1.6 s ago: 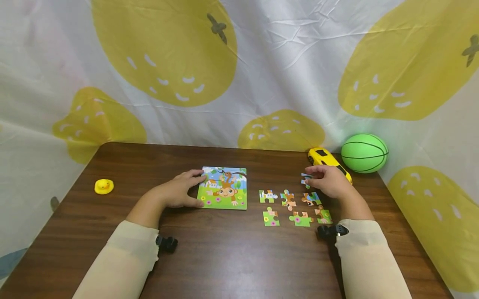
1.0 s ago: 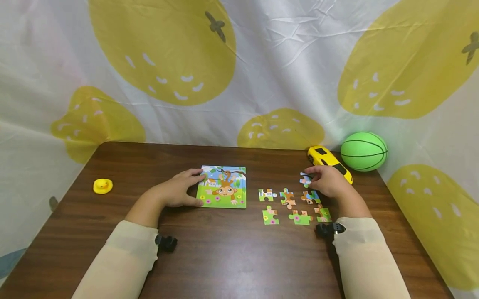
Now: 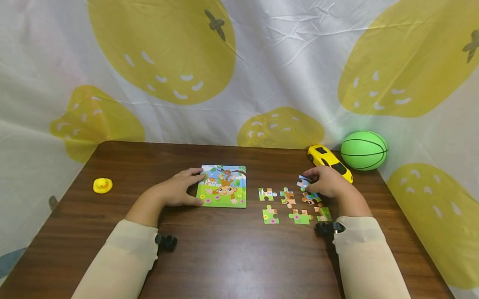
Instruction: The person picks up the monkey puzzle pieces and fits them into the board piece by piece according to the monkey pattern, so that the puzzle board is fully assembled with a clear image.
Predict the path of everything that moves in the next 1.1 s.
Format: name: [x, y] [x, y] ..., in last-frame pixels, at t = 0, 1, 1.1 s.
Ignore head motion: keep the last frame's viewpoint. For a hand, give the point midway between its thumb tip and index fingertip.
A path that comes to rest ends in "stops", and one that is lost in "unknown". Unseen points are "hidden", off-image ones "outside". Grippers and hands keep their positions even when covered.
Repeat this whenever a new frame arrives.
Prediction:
blue corner puzzle piece with branch: [304, 182] [284, 175] [278, 174]
right hand: [303, 180] [286, 169] [280, 168]

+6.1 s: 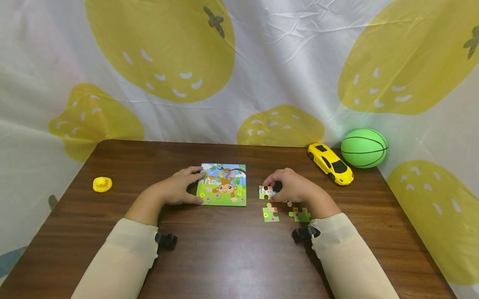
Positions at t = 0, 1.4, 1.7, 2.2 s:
edge puzzle piece with white house: [266, 192] [251, 181] [227, 179] [211, 181]
right hand: [268, 192] [253, 175] [231, 175] [218, 174]

